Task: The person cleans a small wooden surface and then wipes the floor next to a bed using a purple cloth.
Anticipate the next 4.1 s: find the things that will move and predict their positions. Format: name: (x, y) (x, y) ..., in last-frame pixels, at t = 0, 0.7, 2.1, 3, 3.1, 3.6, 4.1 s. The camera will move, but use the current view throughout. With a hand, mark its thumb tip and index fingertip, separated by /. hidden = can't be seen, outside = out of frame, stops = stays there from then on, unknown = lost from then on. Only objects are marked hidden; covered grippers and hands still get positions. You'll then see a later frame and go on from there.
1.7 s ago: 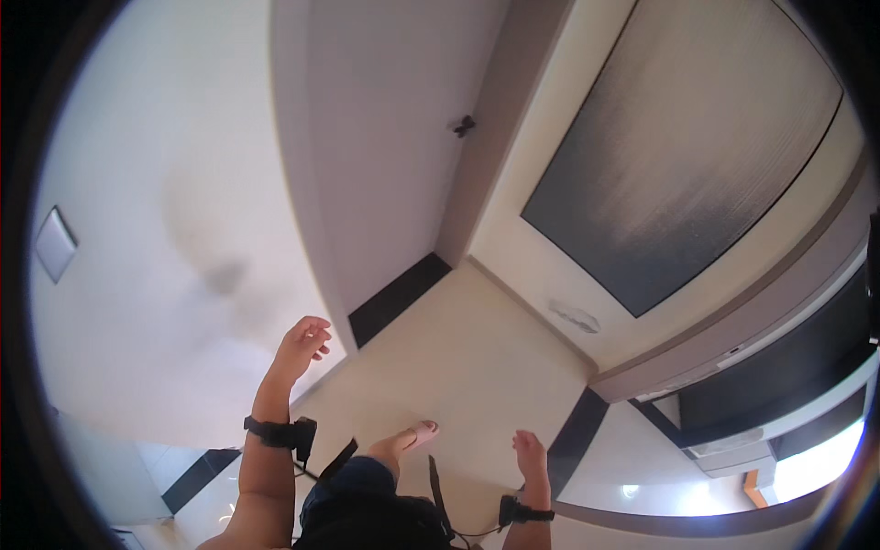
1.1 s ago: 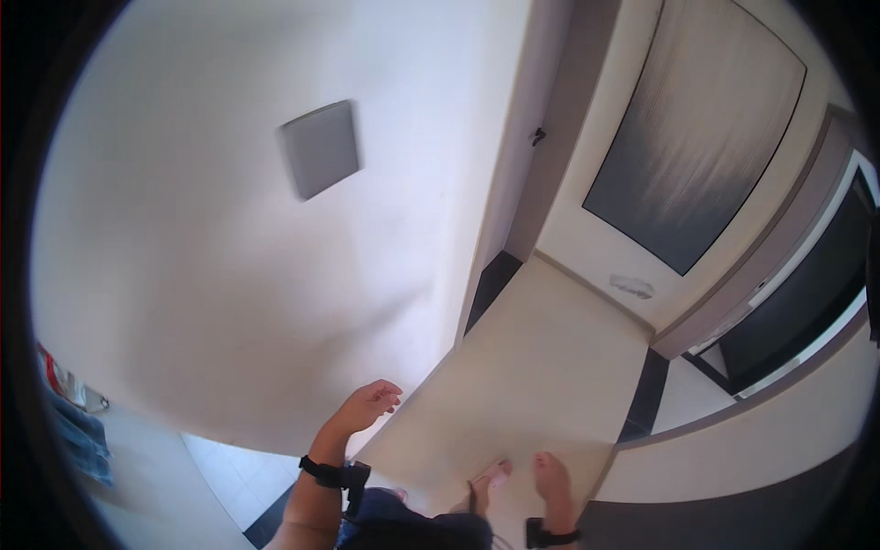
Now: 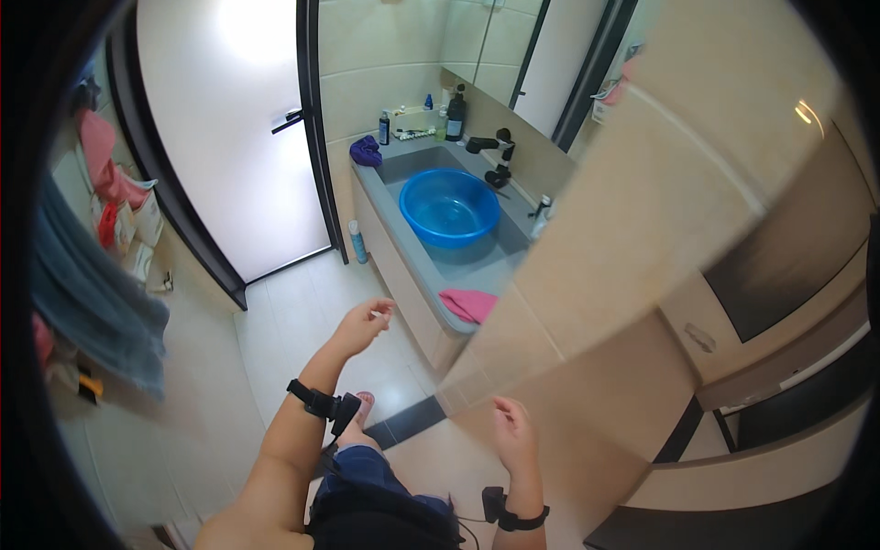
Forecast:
purple cloth: (366, 151) (366, 151) (477, 480) (602, 472) (602, 462) (604, 422) (672, 410)
left hand: (389, 317)/(393, 306) (364, 176)/(356, 144) (633, 208)/(636, 195) (523, 216)/(518, 203) (503, 236)/(499, 226) (445, 382)/(448, 383) (569, 315)/(573, 316)
right hand: (498, 411)/(498, 400) (543, 361)/(535, 370) (497, 479)/(491, 463) (634, 441)/(625, 435) (636, 443)/(626, 437) (664, 414)/(661, 407) (724, 394)/(722, 392)

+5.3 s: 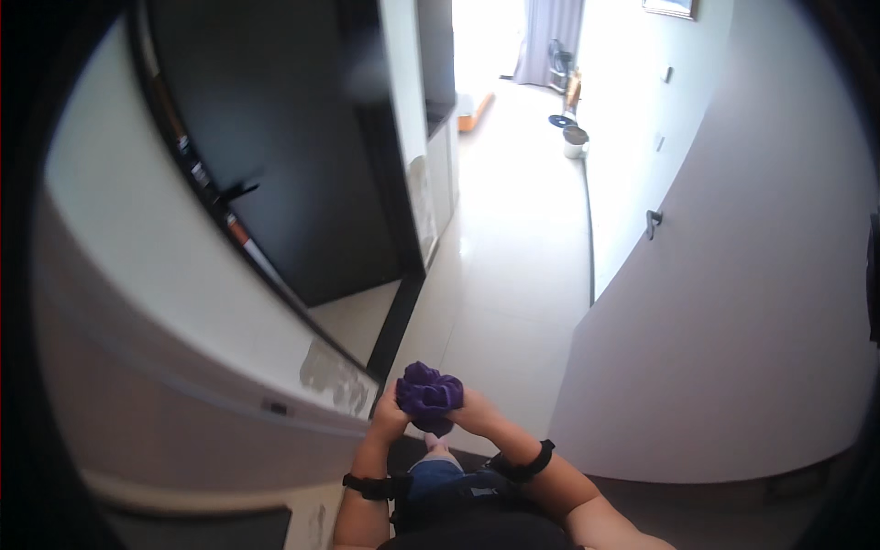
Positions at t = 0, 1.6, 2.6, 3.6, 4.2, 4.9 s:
purple cloth: (429, 396) (534, 132) (550, 122) (506, 84) (473, 79) (446, 65)
left hand: (426, 400)/(417, 380) (515, 130)/(514, 130) (539, 129)/(541, 122) (511, 90)/(503, 87) (470, 79)/(465, 76) (446, 66)/(442, 64)
right hand: (432, 406)/(430, 389) (546, 132)/(546, 128) (556, 113)/(551, 114) (509, 79)/(506, 79) (503, 30)/(499, 29) (463, 54)/(460, 54)

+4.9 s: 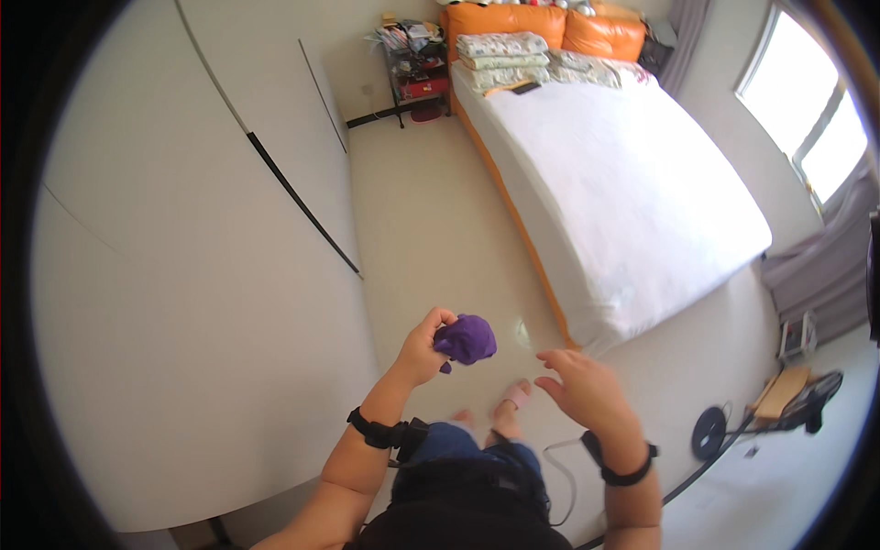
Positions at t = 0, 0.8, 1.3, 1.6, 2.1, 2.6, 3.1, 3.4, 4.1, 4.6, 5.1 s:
purple cloth: (465, 340) (479, 275) (537, 226) (611, 300) (693, 365) (738, 356) (776, 306) (776, 296) (800, 271) (806, 257) (805, 239)
left hand: (461, 344)/(456, 326) (435, 291)/(429, 283) (530, 243)/(537, 220) (596, 306)/(623, 288) (703, 345)/(691, 360) (745, 348)/(735, 362) (775, 309)/(772, 311) (774, 294)/(771, 286) (802, 273)/(798, 274) (807, 248)/(805, 252) (806, 230)/(804, 234)
right hand: (543, 379)/(545, 358) (519, 264)/(512, 259) (541, 237)/(547, 241) (615, 301)/(614, 304) (716, 386)/(722, 378) (738, 368)/(738, 374) (776, 310)/(774, 311) (779, 296)/(779, 299) (799, 275)/(801, 273) (809, 268)/(809, 269) (809, 251)/(808, 250)

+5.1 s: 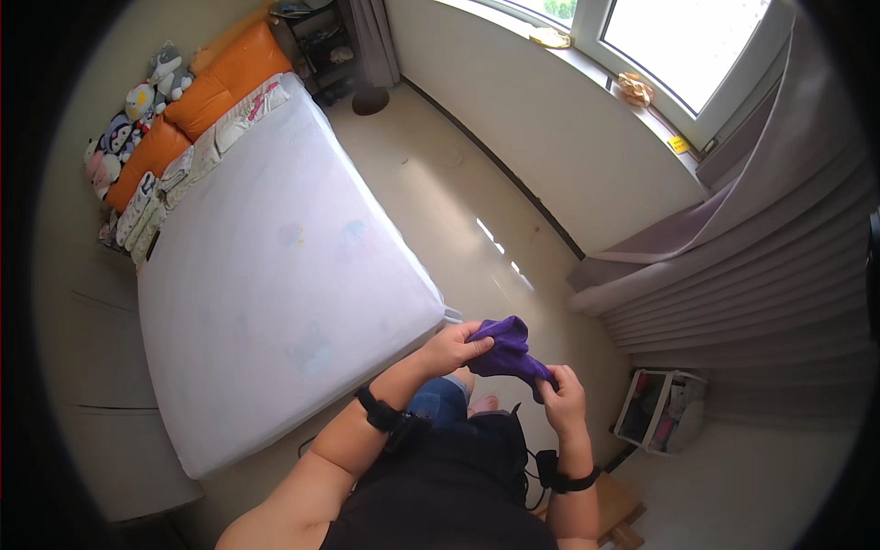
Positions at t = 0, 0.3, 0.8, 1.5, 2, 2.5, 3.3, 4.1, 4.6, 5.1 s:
purple cloth: (506, 352) (515, 269) (507, 172) (429, 91) (401, 48) (397, 41) (344, 57) (340, 57) (339, 67) (331, 100)
left hand: (492, 336)/(502, 336) (515, 257)/(523, 257) (498, 156)/(503, 166) (398, 103)/(402, 111) (369, 105)/(368, 99) (338, 94)/(335, 96) (330, 59)/(330, 64) (349, 52)/(347, 56) (336, 66)/(335, 69) (317, 94)/(318, 97)
right hand: (541, 378)/(544, 371) (546, 309)/(553, 295) (516, 191)/(519, 188) (469, 72)/(470, 76) outside/(431, 2) (441, 6)/(443, 6) (364, 52)/(371, 55) (348, 44)/(349, 50) (388, 77)/(389, 80) (402, 100)/(411, 103)

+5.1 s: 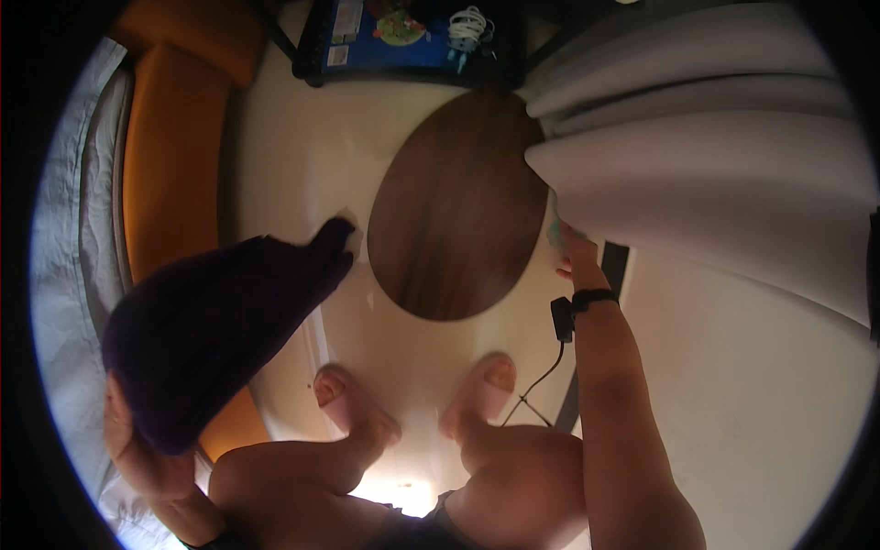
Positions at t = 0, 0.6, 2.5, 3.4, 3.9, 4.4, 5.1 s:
purple cloth: (213, 330) (177, 327) (240, 431) (222, 315) (319, 174) (425, 72) (379, 242)
small teal toy: (557, 231) (491, 234) (383, 20) stops
left hand: (118, 377)/(129, 331) (97, 391)/(99, 350) outside/(180, 523) unknown
right hand: (556, 225)/(565, 239) (498, 229)/(505, 225) (317, 335)/(269, 283) unknown

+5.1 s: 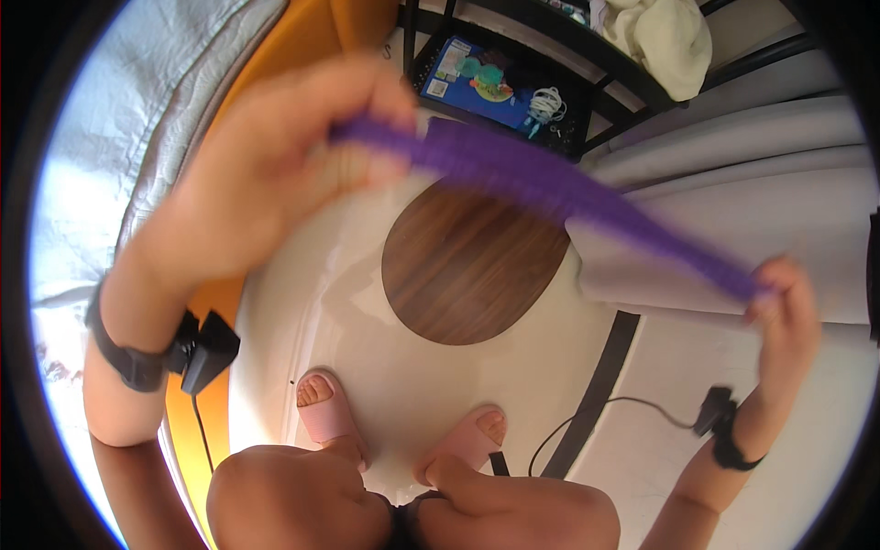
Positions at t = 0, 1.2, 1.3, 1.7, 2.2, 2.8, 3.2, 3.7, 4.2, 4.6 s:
purple cloth: (529, 181) (470, 253) (470, 253) (467, 255) (439, 229) (448, 233) (515, 237) (420, 294) (489, 243) (439, 301)
small oval wooden table: (474, 250) (474, 250) (474, 250) (474, 250) (474, 250) (474, 250) (489, 230) (463, 273) (450, 283) (452, 287)
left hand: (389, 171)/(391, 146) (389, 220)/(397, 202) (387, 241)/(398, 221) (396, 307)/(417, 300) (382, 323)/(404, 306) (370, 311)/(389, 302) (393, 303)/(422, 286) (378, 340)/(399, 324) (379, 350)/(397, 327) (378, 355)/(394, 331)
right hand: (746, 286)/(746, 269) (553, 258)/(559, 244) (549, 266)/(560, 248) (519, 306)/(528, 302) (406, 288)/(424, 247) (432, 266)/(431, 231) (508, 233)/(548, 210) (418, 321)/(431, 275) (492, 253)/(497, 217) (464, 305)/(453, 275)

